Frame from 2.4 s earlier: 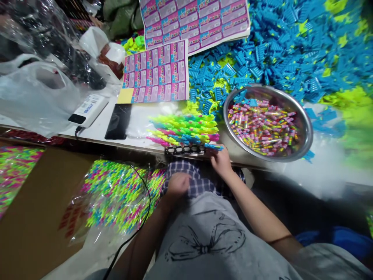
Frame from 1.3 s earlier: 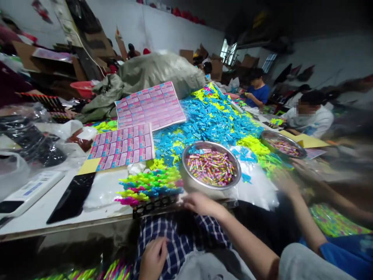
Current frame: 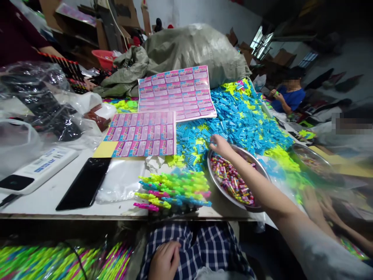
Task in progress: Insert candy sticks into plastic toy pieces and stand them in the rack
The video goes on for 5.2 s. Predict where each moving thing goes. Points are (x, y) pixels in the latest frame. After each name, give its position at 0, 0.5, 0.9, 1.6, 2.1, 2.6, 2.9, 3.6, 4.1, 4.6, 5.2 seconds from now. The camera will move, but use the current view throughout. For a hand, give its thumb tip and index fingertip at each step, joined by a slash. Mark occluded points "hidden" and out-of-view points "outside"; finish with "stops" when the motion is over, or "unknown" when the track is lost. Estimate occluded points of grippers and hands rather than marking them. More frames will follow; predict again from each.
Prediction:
neon yellow plastic toy piece: hidden hidden (214, 128) (210, 236) (199, 237) (198, 237) (195, 240) (187, 259) (200, 259) (205, 263) (207, 256)
pink-wrapped candy stick: hidden hidden hidden (236, 235) (228, 239) (211, 249) (215, 240) (201, 267) (209, 268) (219, 273) (217, 266)
left hand: (176, 249)/(181, 250) (169, 248)/(175, 246) (166, 248)/(170, 247) (215, 241)/(207, 238) (210, 243)/(200, 232) (203, 245)/(201, 250) (203, 249)/(201, 244) (187, 246)/(197, 244) (205, 246)/(207, 248) (214, 254)/(215, 253) (211, 243)/(215, 247)
right hand: (212, 145)/(210, 142) (205, 138)/(206, 138) (221, 130)/(217, 128) (238, 217)/(230, 229) (230, 243)/(227, 238) (216, 255)/(208, 251) (214, 255)/(207, 242) (207, 271)/(194, 269) (215, 276)/(201, 268) outside/(209, 272) (221, 275)/(206, 263)

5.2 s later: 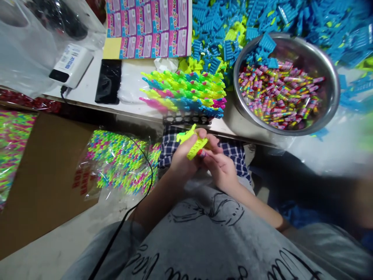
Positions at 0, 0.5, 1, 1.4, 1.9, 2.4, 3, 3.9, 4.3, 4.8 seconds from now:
black perforated rack: (186, 120) (186, 120) (186, 120) (186, 120) (186, 120) (197, 119) (194, 118) (185, 119) (176, 117) (176, 117)
neon yellow plastic toy piece: (193, 143) (189, 142) (193, 137) (192, 136) (214, 129) (228, 114) (219, 112) (203, 112) hidden hidden
pink-wrapped candy stick: (203, 154) (201, 154) (207, 155) (205, 152) (216, 141) hidden hidden hidden hidden hidden
left hand: (199, 135)/(203, 140) (201, 139)/(204, 143) (195, 142)/(197, 137) (198, 141)/(197, 142) (168, 135)/(161, 121) (181, 137)/(176, 128) (176, 134)/(180, 141) (180, 126)/(181, 134) (173, 136)/(174, 138) (196, 156)/(191, 137)
right hand: (205, 159)/(195, 151) (204, 157)/(195, 156) (206, 145)/(202, 160) (205, 144)/(200, 156) (211, 142)/(208, 141) (221, 121)/(218, 120) (214, 119)/(212, 118) (205, 117)/(203, 125) (244, 100)/(235, 102) (261, 89)/(266, 89)

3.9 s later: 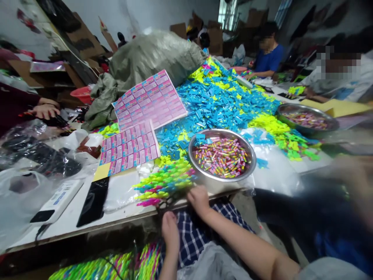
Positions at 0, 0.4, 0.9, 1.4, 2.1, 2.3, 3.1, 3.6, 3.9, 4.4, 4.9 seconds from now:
black perforated rack: (173, 200) (166, 202) stops
blue plastic toy piece: hidden hidden hidden (179, 145) (183, 216) (183, 218) (195, 212) (201, 215) (202, 217) (199, 224) (189, 227)
pink-wrapped candy stick: hidden hidden hidden hidden (200, 204) (207, 194) (207, 207) (213, 212) (216, 213) (215, 216) (204, 212)
left hand: (170, 210)/(174, 217) (166, 224)/(169, 225) (197, 236)/(184, 216) (181, 240)/(175, 225) (186, 218)/(185, 216) (185, 218)/(183, 218) (199, 211)/(196, 208) (204, 215)/(200, 216) (206, 217)/(202, 217) (205, 226)/(200, 225) (199, 227)/(190, 227)
right hand: (188, 191)/(189, 198) (204, 172)/(201, 174) (214, 156)/(217, 155) (180, 147)/(182, 139) (192, 209)/(200, 209) (202, 197)/(204, 199) (206, 212)/(202, 208) (215, 219)/(208, 213) (216, 219)/(211, 215) (212, 220)/(211, 215) (204, 208)/(203, 210)

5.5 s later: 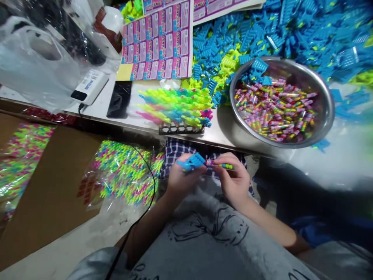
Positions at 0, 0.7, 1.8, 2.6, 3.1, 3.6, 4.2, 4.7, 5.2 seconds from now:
blue plastic toy piece: (192, 163) (197, 166) (198, 169) (190, 165) (181, 143) (162, 142) (168, 140) (172, 130) (176, 129)
pink-wrapped candy stick: (219, 165) (219, 161) (222, 170) (209, 168) (193, 152) (181, 148) (185, 149) hidden hidden
left hand: (206, 166)/(201, 167) (208, 172)/(203, 169) (207, 171)/(203, 168) (198, 169)/(190, 169) (186, 161)/(183, 148) (183, 146)/(179, 146) (186, 145)/(183, 140) (184, 132)/(182, 132) (184, 133)/(183, 134)
right hand: (217, 166)/(215, 164) (217, 161)/(215, 160) (216, 172)/(218, 169) (204, 173)/(203, 168) (194, 158)/(196, 152) (189, 158)/(190, 152) (190, 152)/(189, 152) (203, 152)/(199, 154) (201, 154)/(197, 155)

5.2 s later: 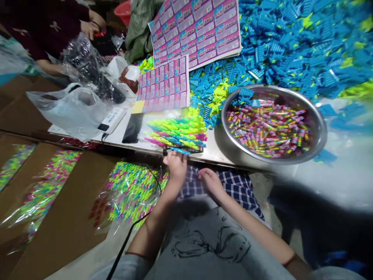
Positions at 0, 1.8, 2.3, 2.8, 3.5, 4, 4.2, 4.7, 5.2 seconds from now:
neon yellow plastic toy piece: hidden hidden hidden (198, 151) (201, 220) (190, 232) (184, 230) (168, 198) (170, 168)
pink-wrapped candy stick: hidden hidden hidden hidden (240, 200) (291, 142) hidden hidden hidden
right hand: (202, 173)/(199, 174) (226, 83)/(227, 87) (213, 98)/(214, 96) (200, 153)/(208, 147) (250, 185)/(236, 192) (288, 140)/(286, 139) (281, 119)/(291, 101) (255, 116)/(252, 113) (212, 167)/(207, 160)

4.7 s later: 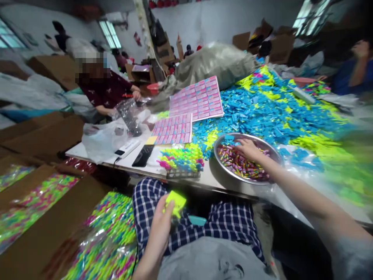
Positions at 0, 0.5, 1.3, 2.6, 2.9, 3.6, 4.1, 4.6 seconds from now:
neon yellow plastic toy piece: (175, 203) (180, 178) (182, 186) (187, 198) (187, 202) (177, 200) (172, 193) (177, 192)
pink-wrapped candy stick: hidden (211, 178) (197, 182) (198, 192) (192, 196) (185, 200) (181, 197) (187, 198)
left hand: (175, 201)/(173, 196) (180, 179)/(177, 175) (186, 187)/(186, 184) (182, 204)/(190, 200) (183, 204)/(189, 200) (180, 197)/(178, 196) (174, 194)/(176, 195) (180, 192)/(179, 196)
right hand: (238, 151)/(236, 149) (209, 179)/(206, 175) (199, 183)/(198, 184) (194, 192)/(194, 195) (191, 193)/(196, 200) (184, 200)/(191, 209) (182, 198)/(180, 202) (187, 201)/(183, 199)

